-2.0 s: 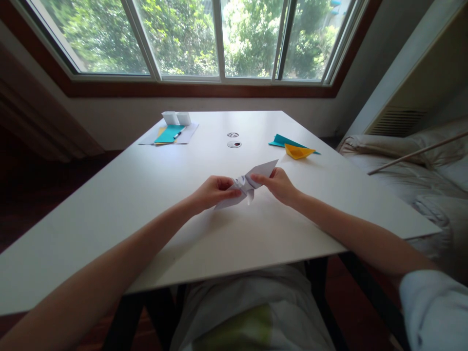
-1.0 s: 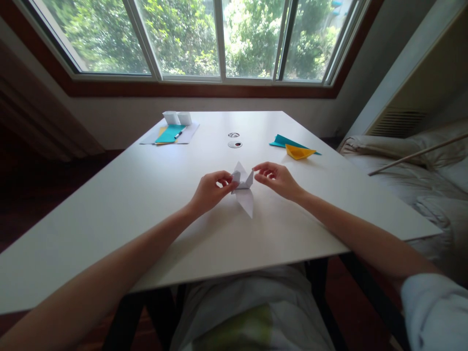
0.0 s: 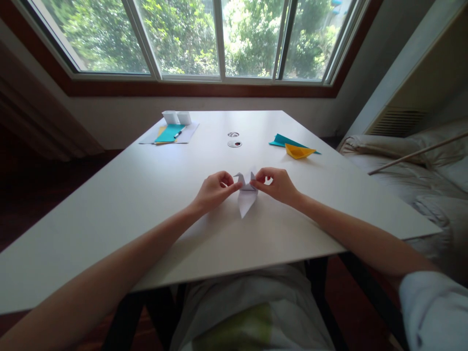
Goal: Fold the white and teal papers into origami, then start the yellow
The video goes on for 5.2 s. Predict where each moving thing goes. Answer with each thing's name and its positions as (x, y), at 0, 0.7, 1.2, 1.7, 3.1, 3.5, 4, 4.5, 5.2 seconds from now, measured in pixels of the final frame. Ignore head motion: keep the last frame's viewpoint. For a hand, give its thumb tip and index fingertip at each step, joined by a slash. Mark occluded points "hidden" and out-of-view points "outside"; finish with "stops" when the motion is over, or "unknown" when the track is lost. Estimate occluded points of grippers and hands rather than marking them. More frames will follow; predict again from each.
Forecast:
white origami paper crane: (247, 193) (242, 188) (243, 184) (244, 185) (248, 182) (247, 184) (250, 181) (306, 153) (318, 158)
left hand: (243, 185)/(235, 189) (238, 196)/(237, 199) (228, 191)/(224, 197) (220, 191)/(220, 194) (228, 182)/(230, 180) (232, 187)/(235, 185) (228, 180)/(227, 182) stops
right hand: (252, 183)/(256, 185) (258, 171)/(256, 164) (262, 178)/(264, 180) (268, 180)/(264, 180) (264, 168)/(263, 168) (255, 181)/(256, 182) (257, 180)/(258, 180) (315, 154)/(315, 154) (322, 160)/(325, 160)

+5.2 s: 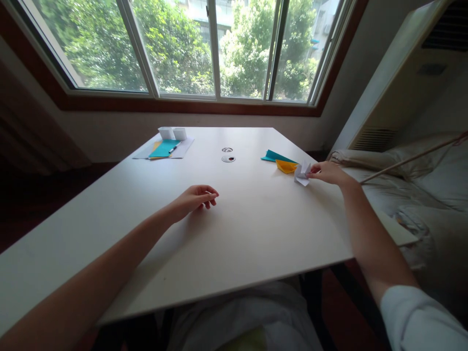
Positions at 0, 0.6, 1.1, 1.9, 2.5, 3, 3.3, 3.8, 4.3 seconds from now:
left hand: (219, 195)/(218, 198) (216, 195)/(215, 197) (228, 209)/(219, 193) unknown
right hand: (306, 176)/(309, 176) (307, 158)/(310, 154) (243, 199)/(243, 183) unknown

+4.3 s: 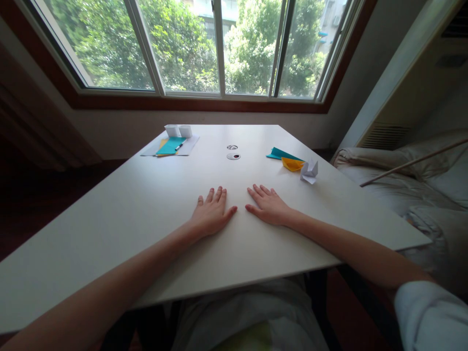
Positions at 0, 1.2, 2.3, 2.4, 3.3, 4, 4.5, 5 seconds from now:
white origami paper crane: (309, 173) (309, 173) (309, 173) (309, 173) (310, 174) (248, 196) (242, 199) (230, 181)

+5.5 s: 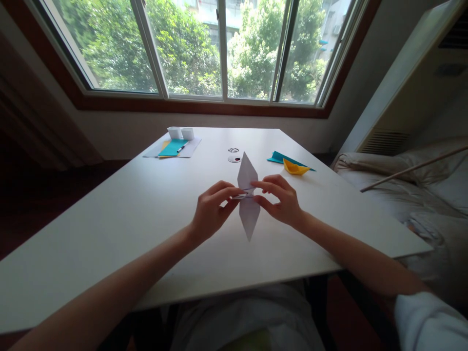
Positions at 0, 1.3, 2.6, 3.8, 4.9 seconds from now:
white origami paper crane: (248, 195) (257, 190) (251, 196) (247, 209) (243, 200)
left hand: (240, 198)/(245, 194) (235, 190)/(236, 192) (247, 208)/(243, 191) (250, 204)/(247, 206) (246, 196)/(242, 196)
right hand: (256, 197)/(251, 185) (264, 186)/(263, 183) (258, 191)/(259, 188) (255, 190)/(252, 183) (248, 202)/(247, 199)

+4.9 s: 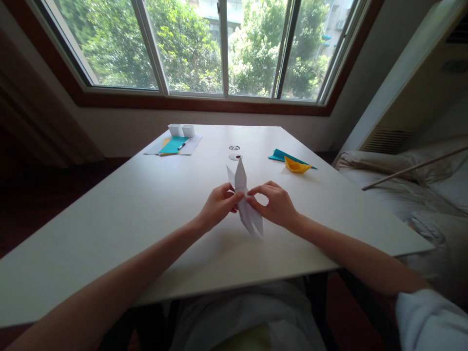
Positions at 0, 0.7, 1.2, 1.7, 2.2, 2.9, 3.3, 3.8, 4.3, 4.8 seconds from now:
white origami paper crane: (244, 198) (245, 192) (247, 189) (243, 190) (240, 191) (248, 189) (249, 190) (245, 183) stops
left hand: (248, 194)/(244, 193) (244, 191)/(243, 188) (241, 189)/(238, 189) (237, 189)/(230, 180) (236, 193)/(233, 190) (240, 190)/(232, 187) (241, 191)/(233, 186) (235, 186)/(237, 185) (240, 191)/(234, 186) (233, 187)/(232, 188)
right hand: (249, 200)/(248, 196) (259, 187)/(255, 180) (259, 187)/(256, 183) (257, 191)/(253, 185) (253, 198)/(249, 190) (257, 192)/(247, 186) (261, 190)/(246, 184) (253, 190)/(254, 181) (251, 195)/(249, 189) (252, 192)/(253, 193)

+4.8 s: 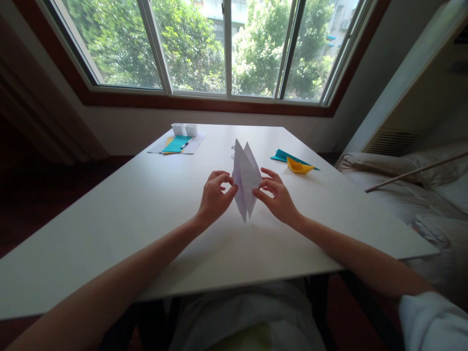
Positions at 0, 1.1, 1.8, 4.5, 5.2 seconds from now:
white origami paper crane: (246, 180) (235, 176) (244, 193) (237, 182) (252, 188)
left hand: (236, 186)/(235, 186) (233, 187)/(230, 186) (245, 203)/(247, 198) unknown
right hand: (255, 191)/(256, 192) (257, 193)/(255, 174) (262, 191)/(261, 186) (259, 201)/(258, 200) (276, 187)/(269, 173)

